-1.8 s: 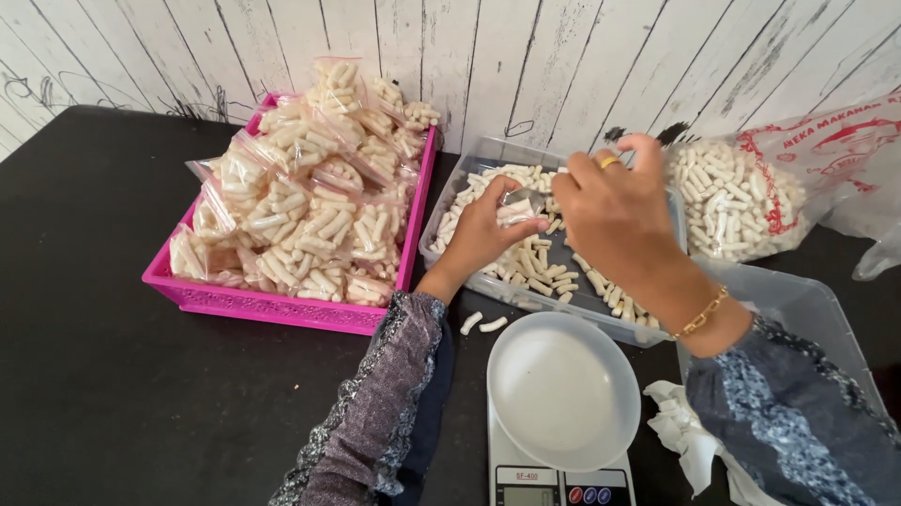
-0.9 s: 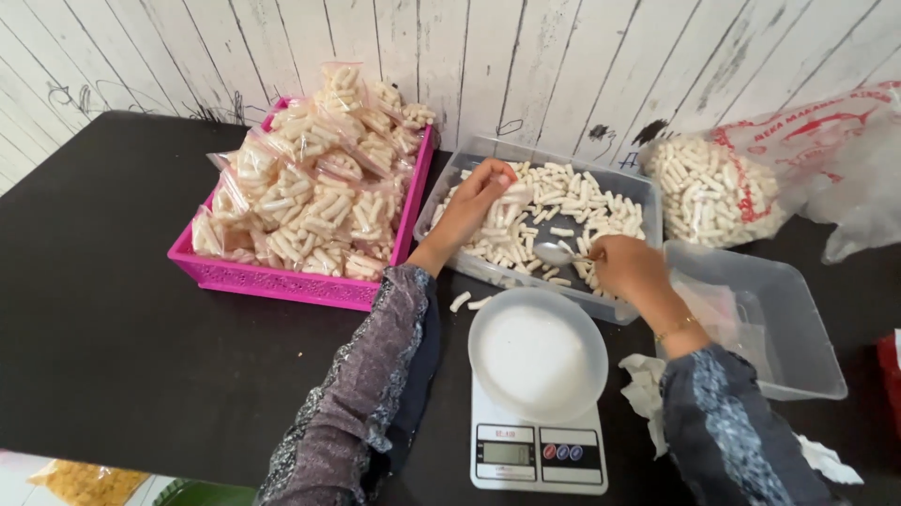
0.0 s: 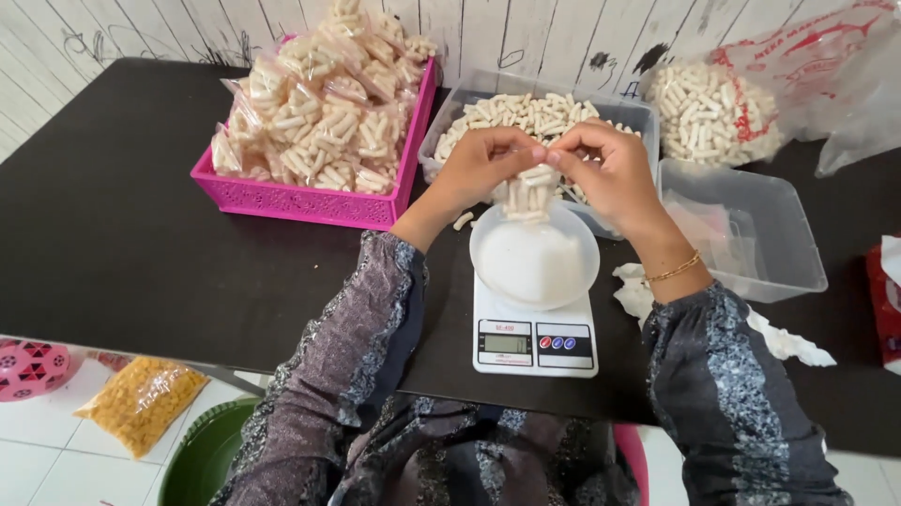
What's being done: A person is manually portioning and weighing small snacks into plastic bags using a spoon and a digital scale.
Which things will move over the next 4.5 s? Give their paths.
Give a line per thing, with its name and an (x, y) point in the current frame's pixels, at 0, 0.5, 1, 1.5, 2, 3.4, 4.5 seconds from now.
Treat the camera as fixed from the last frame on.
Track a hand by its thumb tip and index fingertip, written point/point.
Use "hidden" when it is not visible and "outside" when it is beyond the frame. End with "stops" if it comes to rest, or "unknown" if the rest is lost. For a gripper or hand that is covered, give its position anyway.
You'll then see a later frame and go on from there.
small clear zip bag of white snacks: (528, 190) (528, 209) (517, 250) (518, 249) (515, 252) (503, 126) (502, 117)
left hand: (543, 153)/(546, 148) (550, 176)/(550, 167) (470, 150)/(486, 138) (455, 153)/(471, 143) (456, 155)/(473, 147) (534, 142)/(510, 119) (527, 129)/(510, 111)
right hand: (547, 152)/(548, 151) (562, 182)/(558, 182) (541, 214)/(545, 228) (532, 193)/(536, 209) (534, 217)/(534, 225) (583, 176)/(593, 190) (597, 160)/(595, 159)

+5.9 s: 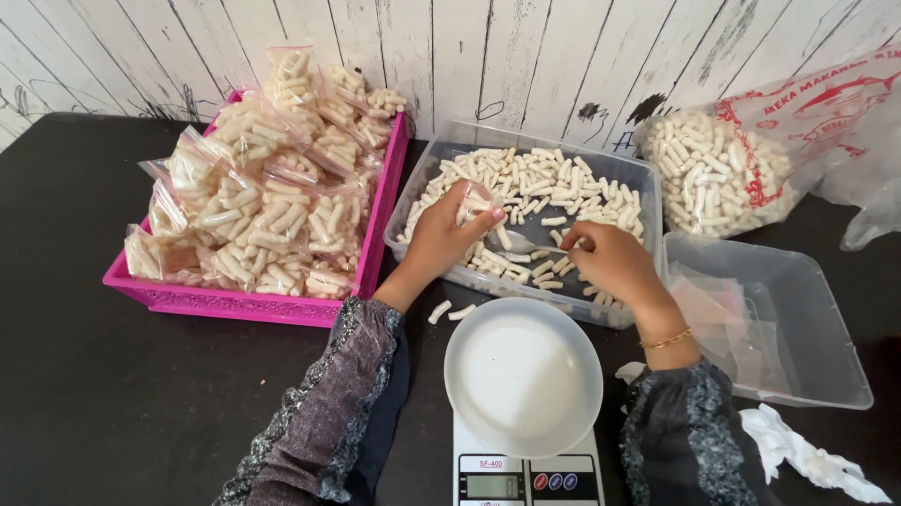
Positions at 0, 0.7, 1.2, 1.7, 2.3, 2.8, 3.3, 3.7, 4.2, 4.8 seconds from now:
small clear zip bag of white snacks: (480, 208) (480, 211) (470, 214) (468, 213) (511, 274) (533, 361) (509, 372) (504, 396) stops
metal spoon: (536, 247) (534, 176) (510, 192) (552, 189) hidden hidden (539, 248) stops
left hand: (505, 215)/(489, 199) (506, 232)/(483, 199) (513, 224)/(487, 194) (510, 229)/(486, 190) (518, 242)/(516, 237) (552, 308)/(540, 302) (530, 339)/(521, 328) (499, 311)/(502, 295) (496, 312)/(498, 296) (507, 355)/(513, 344)
right hand: (574, 253)/(562, 253) (581, 194)/(574, 179) (567, 200)/(553, 191) (608, 217)/(603, 206) (586, 270)/(576, 267) (572, 324)/(575, 313) (553, 344)/(546, 343) (538, 346)/(545, 357) (546, 345)/(545, 348) (533, 357)/(539, 368)

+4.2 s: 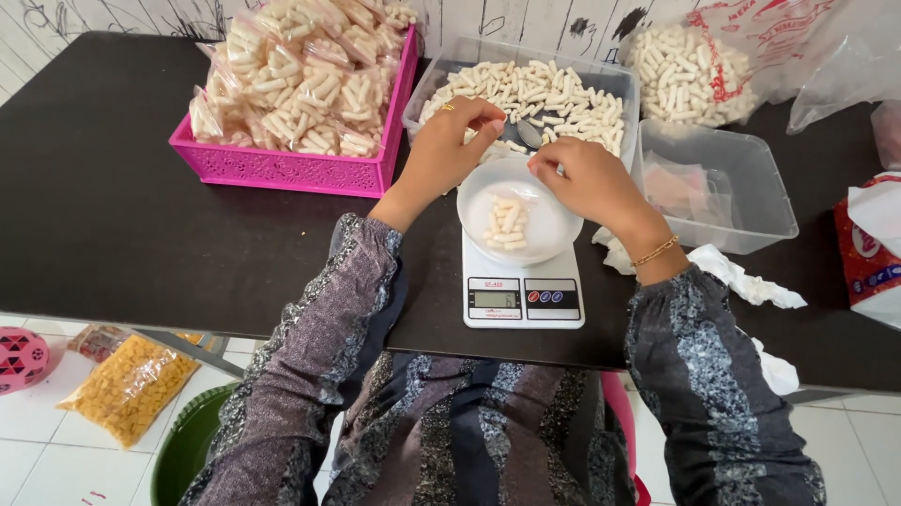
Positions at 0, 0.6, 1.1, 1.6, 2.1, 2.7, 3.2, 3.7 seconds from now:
small clear zip bag of white snacks: (505, 221) (505, 219) (510, 197) (448, 142) (411, 10) (379, 33) (394, 18) (394, 18)
left hand: (501, 128)/(502, 120) (508, 186)/(512, 183) (520, 163)/(521, 157) (440, 98)/(440, 92) outside outside outside (515, 81)/(515, 86)
right hand: (538, 164)/(538, 174) (528, 183)/(533, 196) (532, 161)/(531, 160) (459, 115)/(463, 109) outside (370, 23)/(387, 39) outside (648, 170)/(666, 150)

